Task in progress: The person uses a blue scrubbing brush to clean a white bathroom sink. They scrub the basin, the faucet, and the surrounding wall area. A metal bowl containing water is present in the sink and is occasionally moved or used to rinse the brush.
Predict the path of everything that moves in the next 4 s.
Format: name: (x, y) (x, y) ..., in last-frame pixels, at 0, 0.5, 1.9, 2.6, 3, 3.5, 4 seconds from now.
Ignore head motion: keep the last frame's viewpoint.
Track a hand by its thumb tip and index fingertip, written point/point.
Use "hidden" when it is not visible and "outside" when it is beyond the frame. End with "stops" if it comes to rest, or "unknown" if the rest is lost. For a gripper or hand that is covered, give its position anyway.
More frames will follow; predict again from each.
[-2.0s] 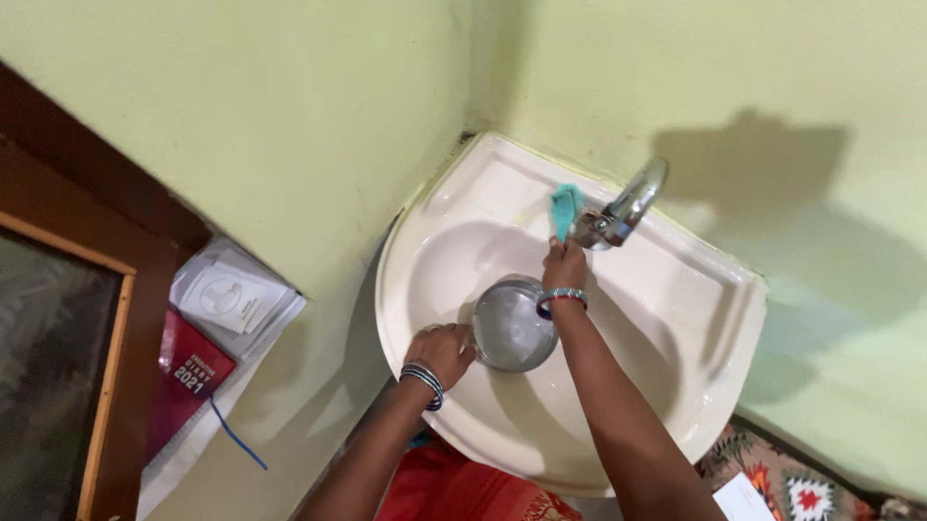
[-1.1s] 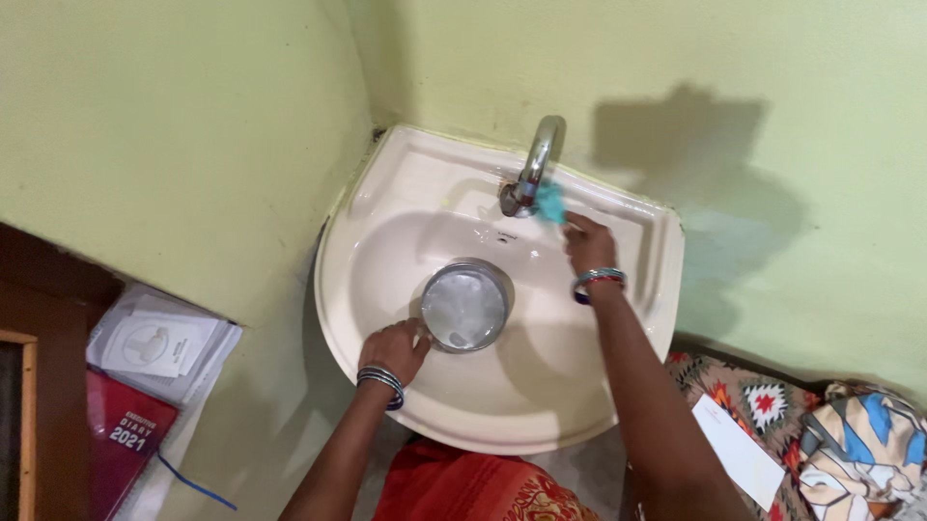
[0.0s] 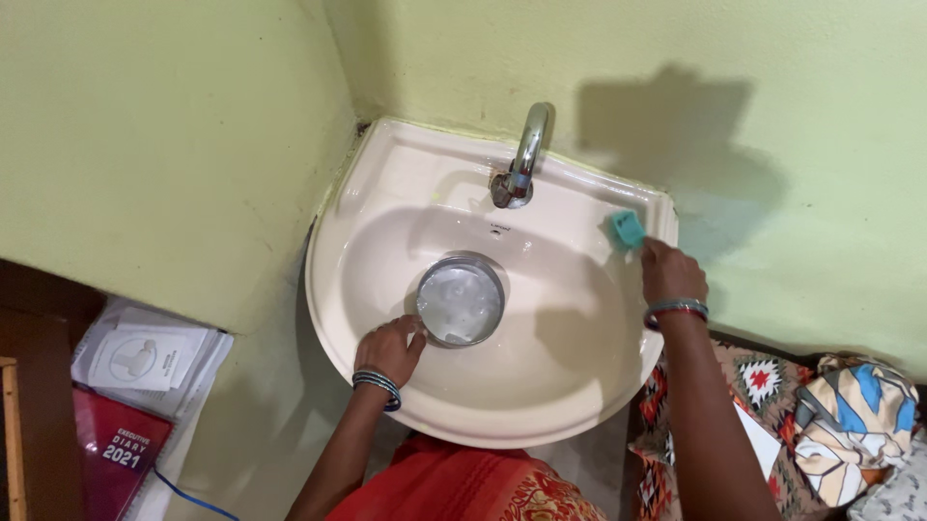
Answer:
turquoise scrubbing brush: (637, 239) (567, 175) (538, 282) (548, 285) (438, 232) (534, 275) (439, 216)
left hand: (420, 334)/(417, 327) (420, 337)/(411, 333) (443, 364)/(432, 325) (449, 364)/(438, 340) (451, 368)/(444, 344) (451, 368)/(445, 340) (451, 365)/(446, 335)
right hand: (647, 249)/(645, 241) (570, 190)/(571, 178) (544, 280)/(545, 271) (560, 282)/(555, 270) (450, 238)/(445, 232) (545, 264)/(543, 265) (444, 225)/(443, 212)

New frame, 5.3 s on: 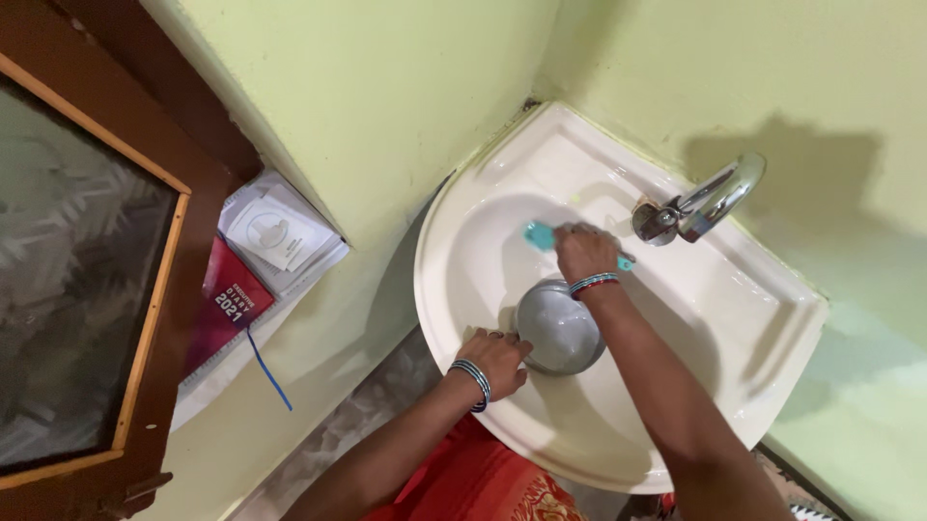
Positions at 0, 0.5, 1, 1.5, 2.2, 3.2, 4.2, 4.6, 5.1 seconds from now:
turquoise scrubbing brush: (555, 240) (506, 304) (535, 257) (541, 253) (551, 256) (496, 252) (534, 263) (613, 296) (579, 384)
round metal bowl: (559, 327) (559, 327) (559, 327) (559, 327) (559, 327) (559, 327) (559, 327) (562, 328) (536, 299)
left hand: (523, 376)/(523, 351) (525, 374)/(520, 355) (525, 369)/(522, 351) (525, 372)/(522, 355) (526, 371)/(524, 352) (526, 371)/(523, 354) (526, 373)/(526, 347) (529, 359)/(525, 342) (507, 334)/(498, 320)
right hand: (564, 240)/(559, 237) (516, 310)/(511, 301) (538, 268)/(540, 259) (542, 258)/(545, 249) (548, 262)/(550, 254) (505, 262)/(504, 243) (544, 262)/(538, 256) (625, 292)/(620, 289) (589, 393)/(588, 385)

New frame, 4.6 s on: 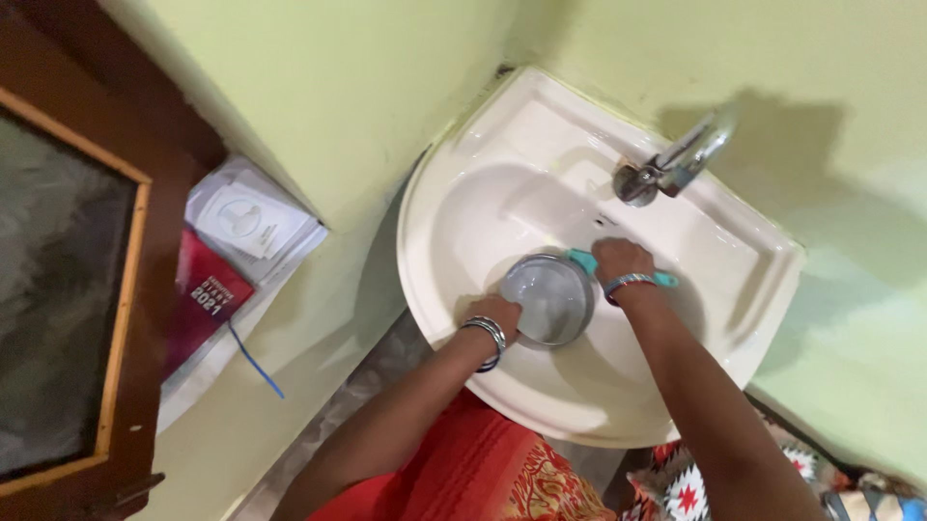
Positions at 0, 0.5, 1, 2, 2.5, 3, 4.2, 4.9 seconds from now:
turquoise scrubbing brush: (595, 265) (566, 353) (564, 254) (595, 274) (537, 333) (518, 331) (524, 321) (627, 302)
round metal bowl: (546, 300) (516, 272) (485, 225) (496, 239) (486, 229) (515, 248) (490, 220) (517, 245)
left hand: (515, 332)/(511, 316) (493, 309)/(483, 296) (466, 275)/(450, 259) (480, 283)/(466, 266) (472, 271)/(457, 255) (498, 285)/(491, 267) (475, 267)/(458, 249) (502, 280)/(493, 261)
right hand: (606, 260)/(602, 258) (576, 361)/(575, 354) (563, 261)/(566, 250) (593, 284)/(600, 275) (553, 339)/(548, 334) (529, 344)/(532, 333) (532, 332)/(531, 322) (635, 301)/(630, 298)

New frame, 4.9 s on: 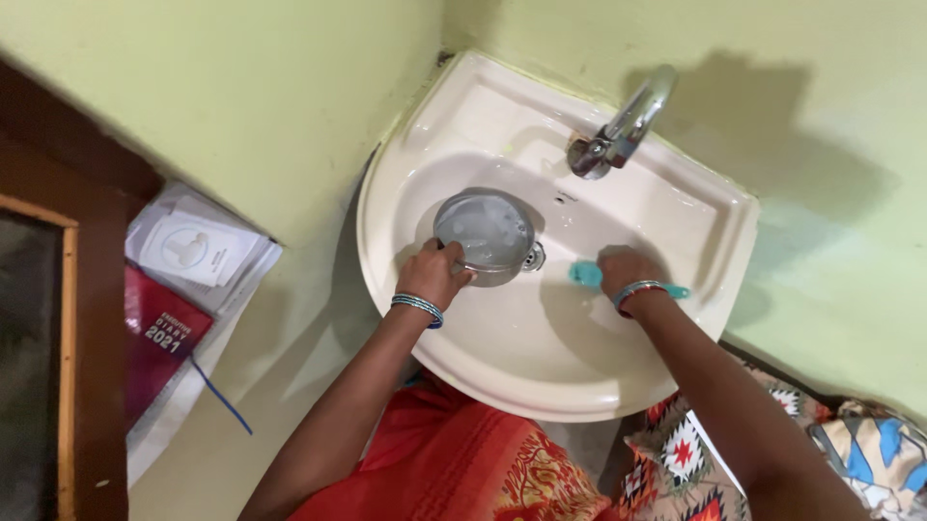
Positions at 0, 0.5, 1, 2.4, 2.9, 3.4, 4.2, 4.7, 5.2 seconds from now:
turquoise scrubbing brush: (601, 276) (499, 350) (561, 345) (442, 279) (521, 294) (502, 281) (414, 267) (424, 265) (484, 245)
round metal bowl: (482, 236) (489, 248) (489, 255) stops
left hand: (471, 275)/(460, 256) (470, 286)/(465, 271) (450, 286)/(456, 282) (453, 279)/(451, 268) (536, 316)/(535, 316) (512, 297)/(518, 287) (432, 279)/(434, 267) (435, 274)/(438, 263) (503, 258)/(508, 250)
right hand: (608, 274)/(603, 272) (516, 357)/(511, 354) (567, 355)/(568, 339) (485, 266)/(492, 239) (586, 298)/(604, 306) (595, 276)/(588, 273) (436, 215)/(433, 227) (482, 256)/(486, 252) (607, 197)/(589, 183)

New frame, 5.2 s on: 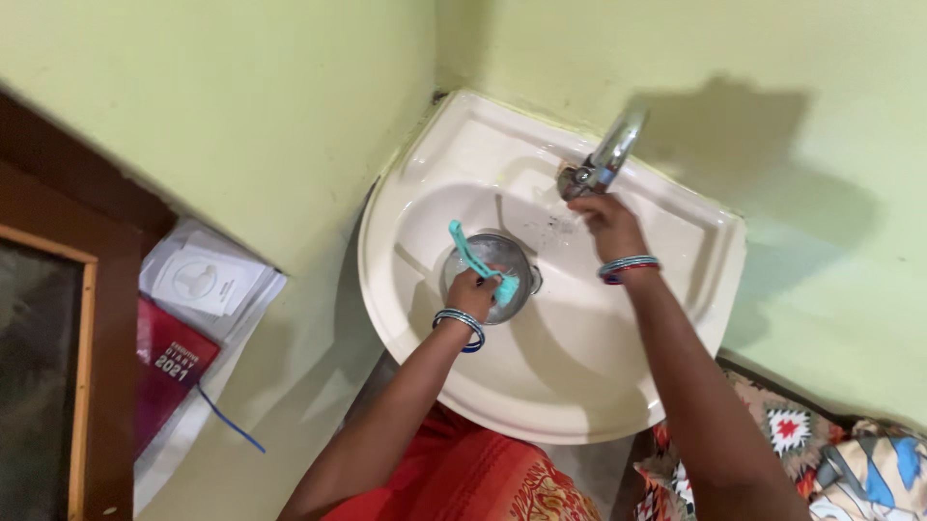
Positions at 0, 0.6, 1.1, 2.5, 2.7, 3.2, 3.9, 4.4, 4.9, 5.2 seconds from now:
turquoise scrubbing brush: (479, 266) (431, 291) (427, 286) (521, 306) (541, 319) (619, 281) (625, 217) (652, 221) (700, 250) (643, 219)
left hand: (498, 278)/(502, 271) (445, 300)/(449, 287) (443, 297)/(447, 285) (501, 315)/(507, 298) (510, 317)/(520, 298) (499, 321)/(491, 278) (470, 331)/(462, 290) (471, 328)/(462, 296) stops
right hand: (593, 217)/(574, 204) (498, 285)/(495, 272) (500, 176)/(486, 175) (614, 288)/(607, 293) (555, 325)/(546, 332) (643, 307)/(638, 291) (637, 239)/(636, 220) (666, 242)/(661, 225) (715, 272)/(715, 257) (654, 235)/(654, 217)

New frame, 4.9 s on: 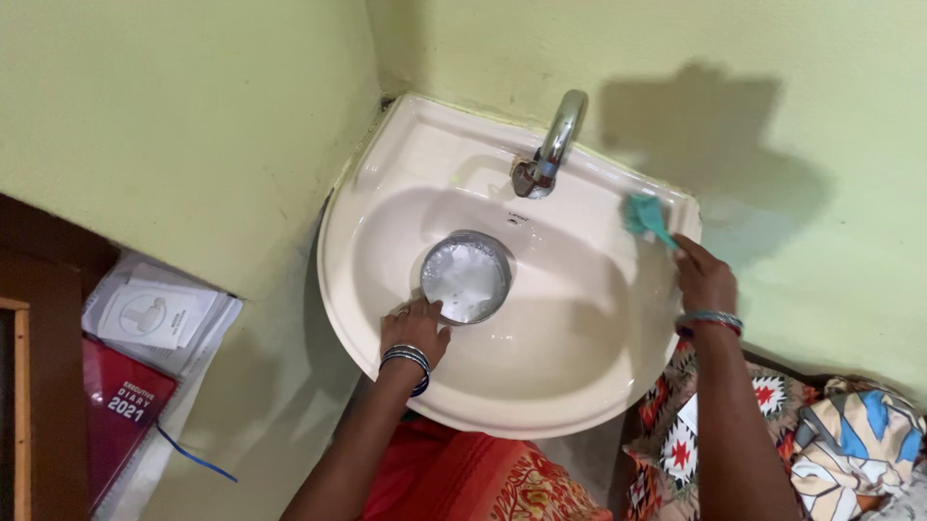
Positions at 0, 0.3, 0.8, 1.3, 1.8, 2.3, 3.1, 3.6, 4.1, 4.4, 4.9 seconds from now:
turquoise scrubbing brush: (662, 233) (604, 207) (668, 247) (595, 214) (659, 258) (598, 185) (668, 282) (580, 204) (594, 244) (546, 232) (578, 190)
right hand: (677, 253)/(676, 238) (616, 222)/(615, 204) (684, 264)/(680, 248) (605, 229)/(604, 212) (671, 277)/(670, 259) (607, 203)/(604, 185) (680, 303)/(677, 282) (589, 217)/(589, 201) (604, 260)/(605, 241) (550, 250)/(554, 224) (584, 214)/(585, 191)

